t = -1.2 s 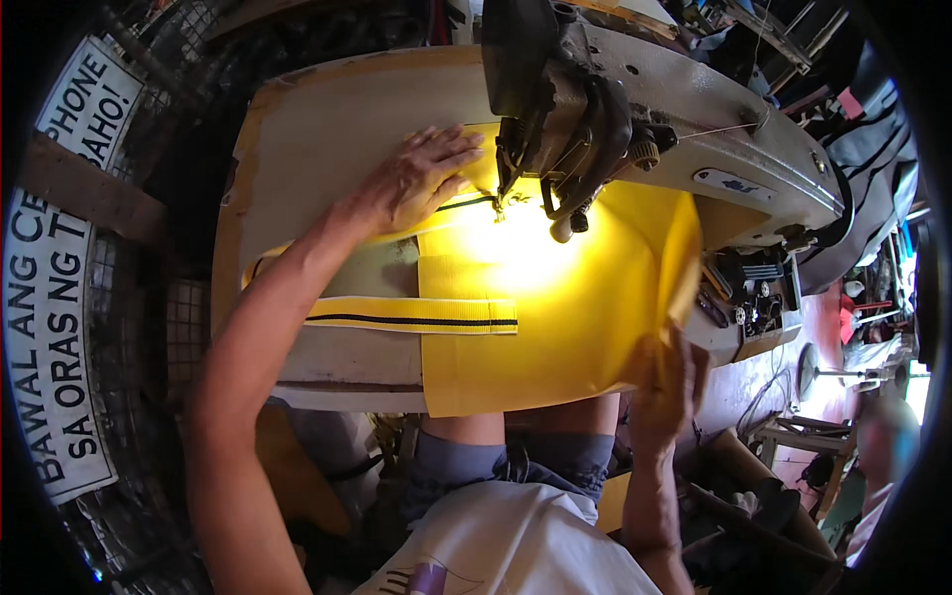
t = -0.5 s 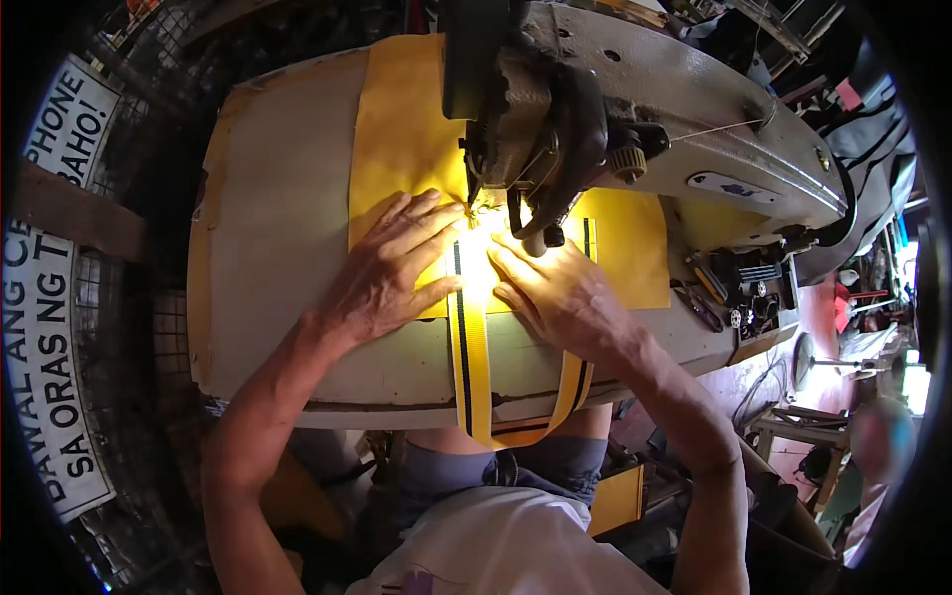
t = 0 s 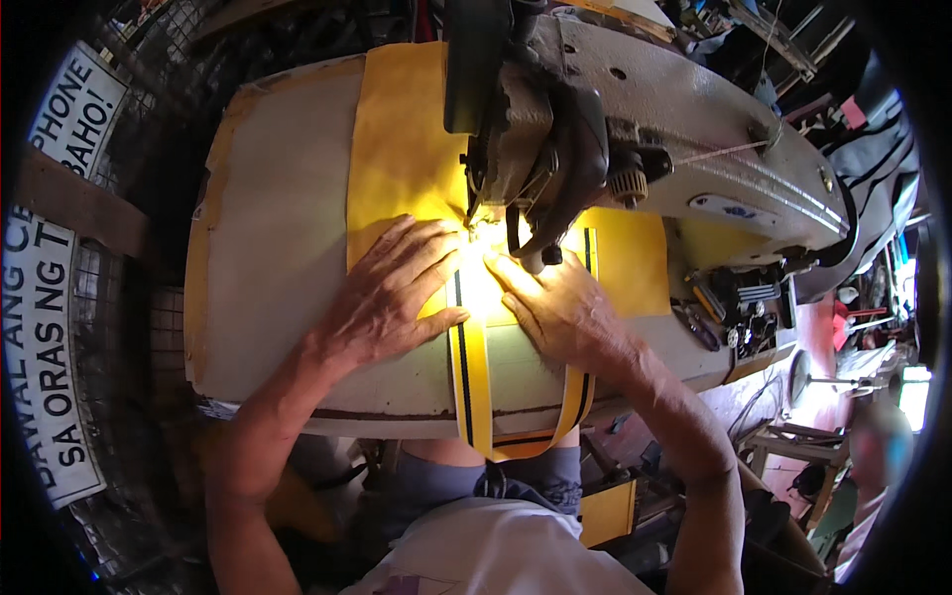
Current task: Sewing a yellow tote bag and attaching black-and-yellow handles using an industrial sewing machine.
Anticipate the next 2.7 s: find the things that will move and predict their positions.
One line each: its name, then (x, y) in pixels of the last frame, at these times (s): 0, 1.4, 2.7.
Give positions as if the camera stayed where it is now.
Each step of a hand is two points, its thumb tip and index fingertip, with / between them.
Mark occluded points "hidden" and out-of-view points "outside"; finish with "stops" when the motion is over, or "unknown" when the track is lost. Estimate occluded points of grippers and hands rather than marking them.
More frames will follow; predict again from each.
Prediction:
yellow fabric bag panel: (446, 201) (440, 187) (427, 213)
yellow handle strap with black stripe: (518, 448) (515, 446) (560, 439)
left hand: (460, 315)/(463, 251) (455, 291)/(458, 217) (409, 146)/(400, 105)
right hand: (513, 303)/(495, 263) (858, 239)/(860, 222) (597, 377)/(599, 350)

